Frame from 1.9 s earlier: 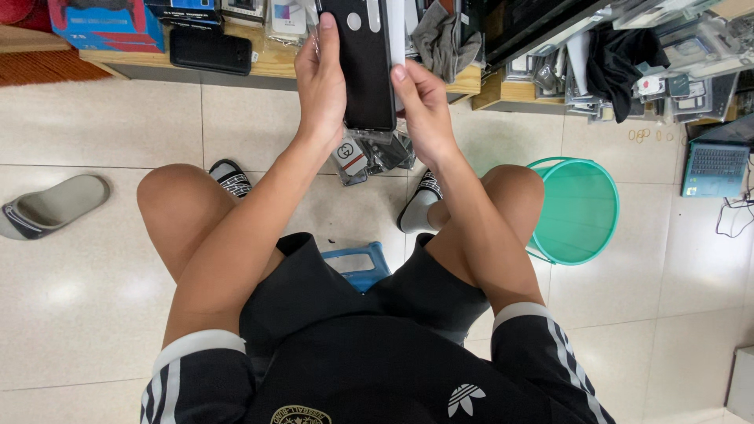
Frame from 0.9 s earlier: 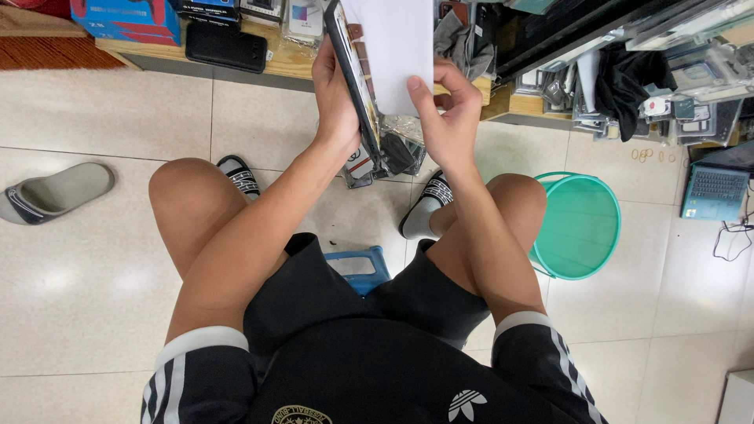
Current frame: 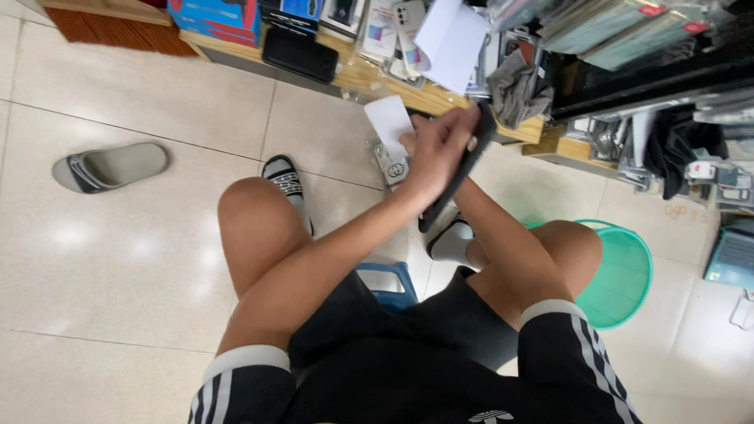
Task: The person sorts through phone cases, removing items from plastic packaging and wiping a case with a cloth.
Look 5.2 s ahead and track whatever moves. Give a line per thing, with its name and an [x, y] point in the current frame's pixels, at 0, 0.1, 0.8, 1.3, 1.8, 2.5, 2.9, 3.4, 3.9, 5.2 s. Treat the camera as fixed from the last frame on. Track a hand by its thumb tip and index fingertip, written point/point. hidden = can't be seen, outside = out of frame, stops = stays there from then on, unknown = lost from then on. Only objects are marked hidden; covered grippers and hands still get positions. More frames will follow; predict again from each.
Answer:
sunflower LOVE phone case: [462, 165] [467, 179] [471, 156] [473, 163] [468, 124] [473, 99] [479, 137] [482, 101] [492, 101] [516, 108]
white insert sheet: [390, 122] [374, 109] [370, 12] [371, 5] [376, 13] stops
gray cloth: [518, 88] [518, 88] [518, 88] [518, 88] [514, 84] [581, 83] [526, 117] [471, 150] [468, 171] [498, 164]
clear plastic sleeve: [371, 99] [360, 82] hidden hidden hidden hidden hidden hidden hidden hidden
left hand: [469, 106]/[476, 128] [486, 121]/[490, 138] [483, 112]/[499, 118] [486, 119]/[498, 128] [467, 96]/[472, 88] [473, 71]/[502, 39] [466, 90]/[513, 109] [460, 65]/[507, 51] [473, 70]/[498, 48] [511, 124]/[532, 89]
right hand: [413, 130]/[415, 119] [380, 123]/[390, 107] [365, 18]/[372, 21] [370, 23]/[373, 27] [501, 103]/[510, 96] [644, 92]/[627, 103] [480, 154]/[479, 135] [451, 172]/[451, 142] [456, 171]/[454, 149] [509, 142]/[502, 101]

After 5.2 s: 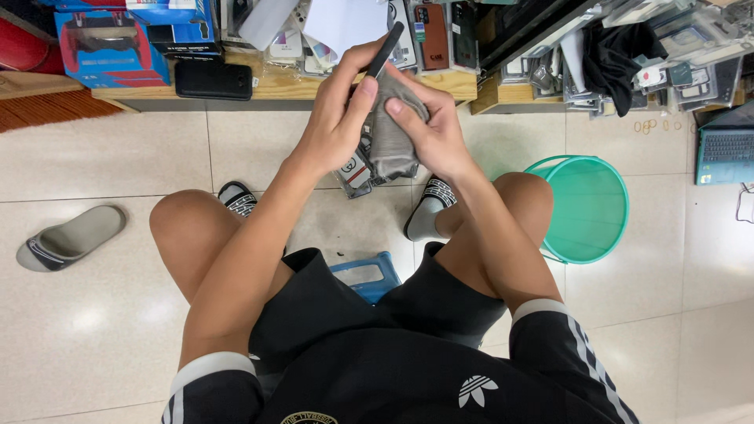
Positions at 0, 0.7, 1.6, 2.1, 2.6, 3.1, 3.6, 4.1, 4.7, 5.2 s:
sunflower LOVE phone case: [377, 65] [365, 77] [392, 110] [388, 112] [316, 57] [297, 62] [370, 105] [377, 110] [377, 117] [324, 80]
gray cloth: [396, 127] [358, 107] [430, 79] [420, 75] [376, 127] [402, 99] [382, 84] [399, 85] [393, 90] [365, 130]
left hand: [372, 82]/[392, 42] [337, 52]/[369, 22] [382, 81]/[412, 63] [371, 81]/[417, 74] [323, 45]/[278, 13] [223, 36]/[311, 8] [352, 68]/[378, 37] [361, 74]/[380, 45] [366, 77]/[394, 65] [280, 32]/[331, 29]
right hand: [398, 102]/[388, 65] [369, 117]/[363, 89] [430, 71]/[429, 45] [417, 68]/[417, 41] [346, 129]/[360, 89] [381, 108]/[376, 92] [391, 104]/[380, 68] [401, 92]/[401, 58] [401, 97]/[388, 63] [365, 151]/[353, 133]

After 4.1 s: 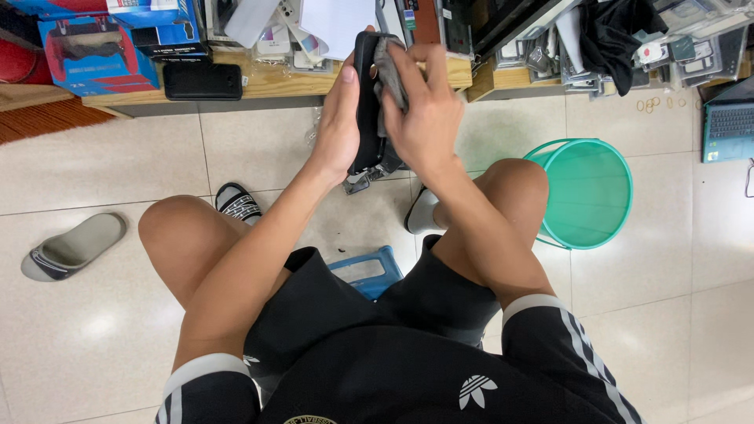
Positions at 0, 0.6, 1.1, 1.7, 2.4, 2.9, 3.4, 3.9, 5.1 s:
sunflower LOVE phone case: [368, 104] [368, 111] [311, 76] [209, 61] [78, 42] [83, 29] [205, 17] [310, 35] [313, 56]
white insert sheet: [250, 20] [250, 20] [250, 20] [250, 20] [250, 20] [256, 16] [309, 10] [342, 56] [313, 58]
gray cloth: [390, 77] [384, 83] [358, 124] [411, 19] stops
clear plastic sleeve: hidden hidden hidden hidden hidden hidden [346, 72] [391, 131] [385, 110]
left hand: [348, 68]/[367, 36] [353, 71]/[383, 57] [261, 28]/[315, 22] unknown
right hand: [391, 84]/[389, 49] [391, 89]/[375, 54] [358, 147]/[345, 129] [392, 54]/[417, 34] [248, 48]/[245, 37] [259, 28]/[260, 27] [329, 39]/[334, 43] [379, 68]/[382, 92] [360, 91]/[383, 96]

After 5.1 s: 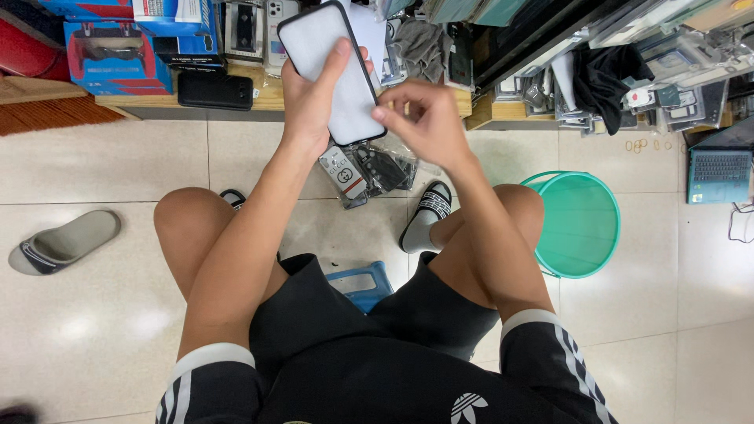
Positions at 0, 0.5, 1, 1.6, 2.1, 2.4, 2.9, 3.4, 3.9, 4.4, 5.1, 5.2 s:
sunflower LOVE phone case: [331, 73] [359, 103] [353, 80] [448, 37] [401, 96] [395, 108] [397, 92] [399, 82] [400, 91] [409, 81] [402, 61] [399, 60]
white insert sheet: [332, 74] [359, 104] [353, 81] [447, 36] hidden hidden hidden hidden [399, 91] [408, 82] [402, 61] [398, 61]
clear plastic sleeve: [395, 127] [423, 67] [402, 67] [339, 42] [348, 46] [331, 44] [336, 42] [338, 55] [336, 41] [348, 34] [327, 44] [326, 43]
left hand: [350, 44]/[349, 43] [363, 59]/[359, 63] [356, 50]/[366, 65] [328, 40]/[305, 6] [344, 45]/[329, 17] [330, 34]/[318, 10] [330, 35]/[326, 20] [331, 36]/[329, 17] [321, 26]/[320, 12] [342, 40]/[342, 12] [355, 52]/[326, 7] [353, 50]/[316, 4]
right hand: [373, 108]/[393, 115] [445, 50]/[463, 26] [408, 78]/[408, 60] [448, 58]/[460, 29] [420, 107]/[410, 95] [410, 121]/[400, 117] [414, 110]/[405, 103] [413, 100]/[404, 91] [432, 85]/[438, 57] [439, 79]/[452, 54] [433, 70]/[454, 52] [430, 71]/[449, 55]

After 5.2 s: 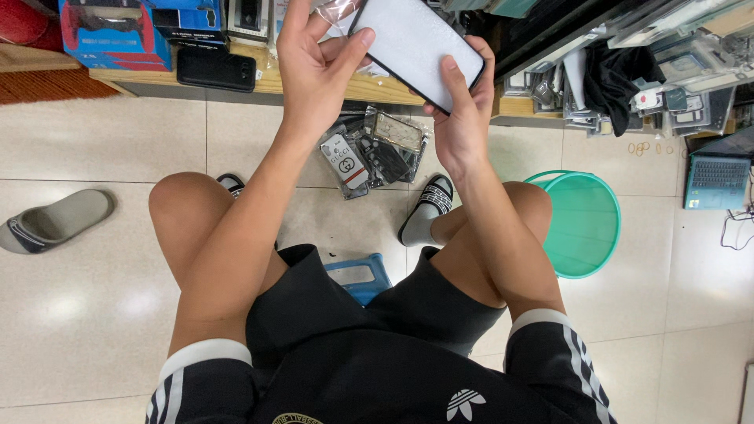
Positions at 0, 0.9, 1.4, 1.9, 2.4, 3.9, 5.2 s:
sunflower LOVE phone case: [416, 47] [386, 48] [397, 58] [409, 38] [396, 33] [359, 144] [363, 118]
white insert sheet: [416, 47] [386, 48] [397, 58] [409, 38] [396, 33] hidden hidden
clear plastic sleeve: [342, 24] [375, 50] [394, 55] [409, 44] [395, 42] [357, 148] [363, 118]
left hand: [370, 33]/outside [392, 63]/[391, 22] [390, 58]/[389, 25] [404, 79]/[414, 51] [396, 65]/[398, 40] [403, 103]/[397, 88] [389, 61]/[379, 68]
right hand: [448, 60]/[468, 44] [422, 72]/[426, 64] [386, 133]/[430, 26] [387, 95]/[434, 55] [394, 97]/[419, 63] [396, 99]/[420, 94] [415, 97]/[413, 87]

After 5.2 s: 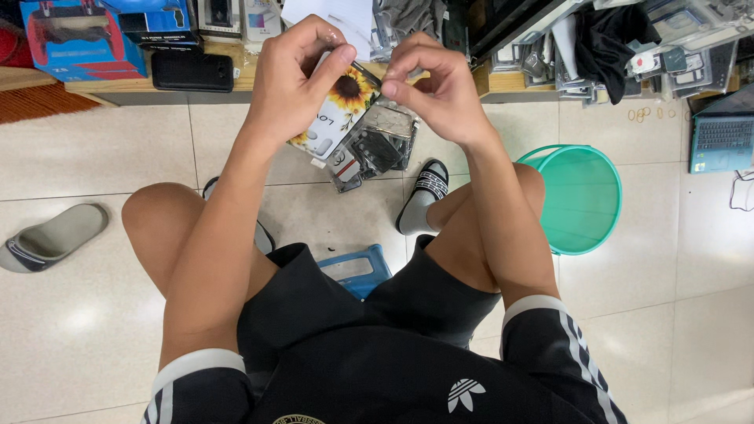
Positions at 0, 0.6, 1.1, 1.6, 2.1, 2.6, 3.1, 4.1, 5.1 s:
sunflower LOVE phone case: [333, 112] [359, 82] [370, 56] [375, 35] [362, 58] [351, 84] [259, 32] outside hidden
white insert sheet: hidden hidden hidden [375, 34] [362, 56] hidden hidden hidden hidden
clear plastic sleeve: [333, 112] [361, 74] [369, 50] [380, 37] [368, 62] [360, 88] [259, 35] outside hidden
packaged white Gucci phone case: [343, 166] [343, 166] [343, 166] [343, 166] [343, 166] [343, 166] [332, 151] [399, 38] [277, 29]
left hand: [353, 49]/[344, 57] [346, 39]/[350, 42] [346, 40]/[348, 52] [350, 43]/[350, 42] [334, 54]/[328, 47] [338, 80]/[330, 59] [249, 17]/[242, 10] outside outside
right hand: [385, 85]/[383, 75] [408, 42]/[409, 51] [387, 48]/[375, 63] [389, 48]/[408, 22] [410, 65]/[396, 83] [384, 94]/[392, 101] [335, 112]/[340, 119] [385, 66]/[391, 46] [346, 175]/[360, 158]

